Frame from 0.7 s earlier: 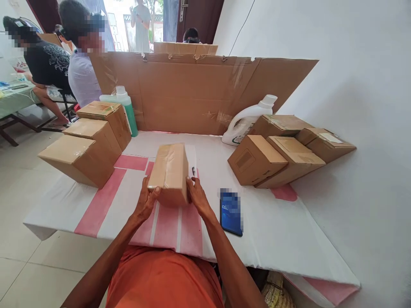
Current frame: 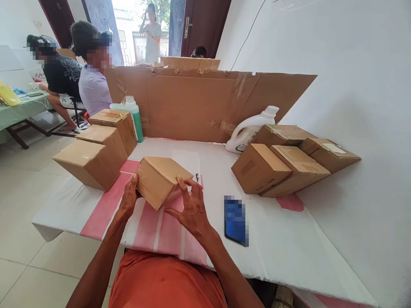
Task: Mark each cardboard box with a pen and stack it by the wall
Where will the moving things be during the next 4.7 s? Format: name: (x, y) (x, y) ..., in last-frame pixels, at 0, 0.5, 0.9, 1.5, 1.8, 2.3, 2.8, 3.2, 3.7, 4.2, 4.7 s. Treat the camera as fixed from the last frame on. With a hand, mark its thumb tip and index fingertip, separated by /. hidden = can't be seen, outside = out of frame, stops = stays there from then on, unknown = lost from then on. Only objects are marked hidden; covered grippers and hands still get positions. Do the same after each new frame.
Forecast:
taped cardboard box with torn corner: (162, 181) (161, 173) (169, 179) (175, 189) (172, 190) (175, 194) (178, 194) (176, 191) stops
black and clear pen: (197, 178) (197, 178) (197, 178) (197, 178) (197, 178) (197, 178) (197, 178) (229, 178) (215, 181) (216, 182) (238, 181)
left hand: (137, 173)/(145, 175) (136, 170)/(137, 168) (148, 166)/(154, 160) (177, 163)/(170, 159) (177, 164)/(169, 161) (180, 170)/(172, 164) (185, 172)/(173, 165) (187, 180)/(173, 161) stops
right hand: (165, 203)/(178, 174) (170, 196)/(182, 160) (177, 190)/(186, 162) (190, 167)/(185, 162) (182, 170)/(185, 163) (188, 172)/(184, 167) (197, 188)/(204, 193) (216, 172)/(216, 179) (201, 172)/(198, 171) (199, 174)/(197, 175) (219, 170)/(215, 176)

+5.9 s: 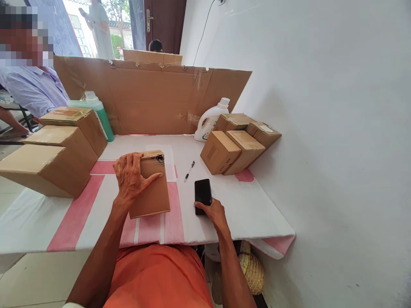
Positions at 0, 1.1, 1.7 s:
black smartphone: (203, 196) (164, 181) (174, 188)
left hand: (160, 172)/(145, 156) (150, 173)/(146, 159) (154, 173)/(145, 159)
right hand: (198, 202)/(203, 202) (175, 184)/(155, 188) (195, 186)/(162, 194)

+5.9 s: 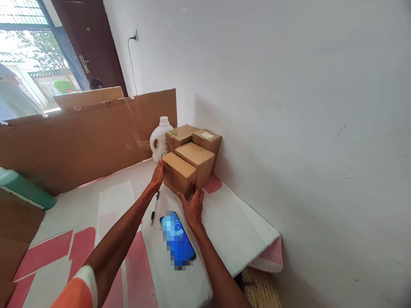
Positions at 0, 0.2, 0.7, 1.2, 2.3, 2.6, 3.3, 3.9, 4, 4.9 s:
small cardboard box with round printed mark: (179, 175) (181, 183) (106, 241) (100, 246) (95, 227) (116, 217) (113, 253) (107, 274) (106, 263) (87, 289)
right hand: (181, 190)/(192, 185) (184, 198)/(189, 193) (121, 246)/(127, 230) (121, 244)/(129, 230) (91, 249)/(113, 217) (122, 213)/(134, 200) (122, 236)/(123, 228) (110, 232)/(124, 216) (113, 232)/(130, 215) (114, 225)/(124, 212)

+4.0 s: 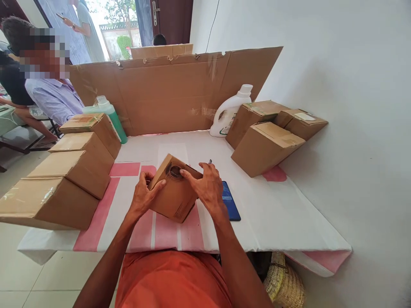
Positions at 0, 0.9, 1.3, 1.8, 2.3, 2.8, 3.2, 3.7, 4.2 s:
small cardboard box with round printed mark: (173, 189) (164, 197) (163, 195) (173, 195) (173, 191) (172, 193) stops
black and clear pen: (210, 162) (207, 168) (205, 170) (197, 178) (186, 180) (192, 183) (193, 170) (208, 161) (203, 172)
black smartphone: (230, 201) (230, 201) (230, 201) (230, 201) (230, 201) (230, 201) (230, 201) (230, 201) (222, 198)
left hand: (164, 181)/(154, 180) (151, 184)/(139, 168) (155, 193)/(137, 169) (164, 191)/(148, 167) (163, 188)/(151, 166) (163, 189)/(149, 167) (162, 189)/(148, 167) (161, 189)/(143, 169) (163, 191)/(148, 173)
right hand: (181, 172)/(193, 166) (185, 167)/(190, 162) (196, 170)/(202, 170) (186, 176)/(183, 176) (165, 177)/(164, 175) (174, 182)/(174, 185) (173, 168)/(173, 171) (199, 162)/(203, 164) (210, 188)/(221, 186)

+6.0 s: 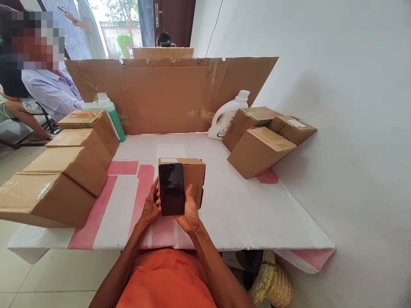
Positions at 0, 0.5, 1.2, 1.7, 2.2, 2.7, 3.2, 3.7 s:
small cardboard box with round printed mark: hidden (189, 177) (176, 181) (158, 188) (141, 184) (129, 153) (123, 138) (120, 134)
black smartphone: (172, 189) (177, 190) (223, 195) stops
right hand: (188, 182)/(163, 185) (193, 183)/(167, 188) (228, 190)/(231, 202) (173, 215)/(179, 191) (153, 177)/(160, 162) (131, 163)/(136, 158) unknown

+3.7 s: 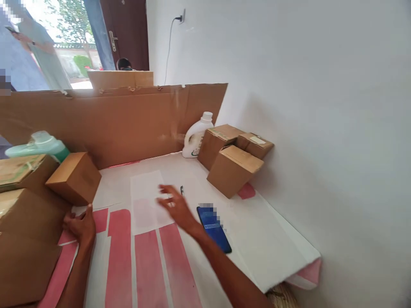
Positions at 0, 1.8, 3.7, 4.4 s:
plain taped cardboard box: (234, 171) (140, 234) (136, 236) (142, 241)
left hand: (92, 206)/(73, 209) (109, 269)/(127, 245) unknown
right hand: (160, 198)/(160, 189) (169, 248)/(162, 225) (166, 263)/(166, 230) (176, 218)/(154, 236)

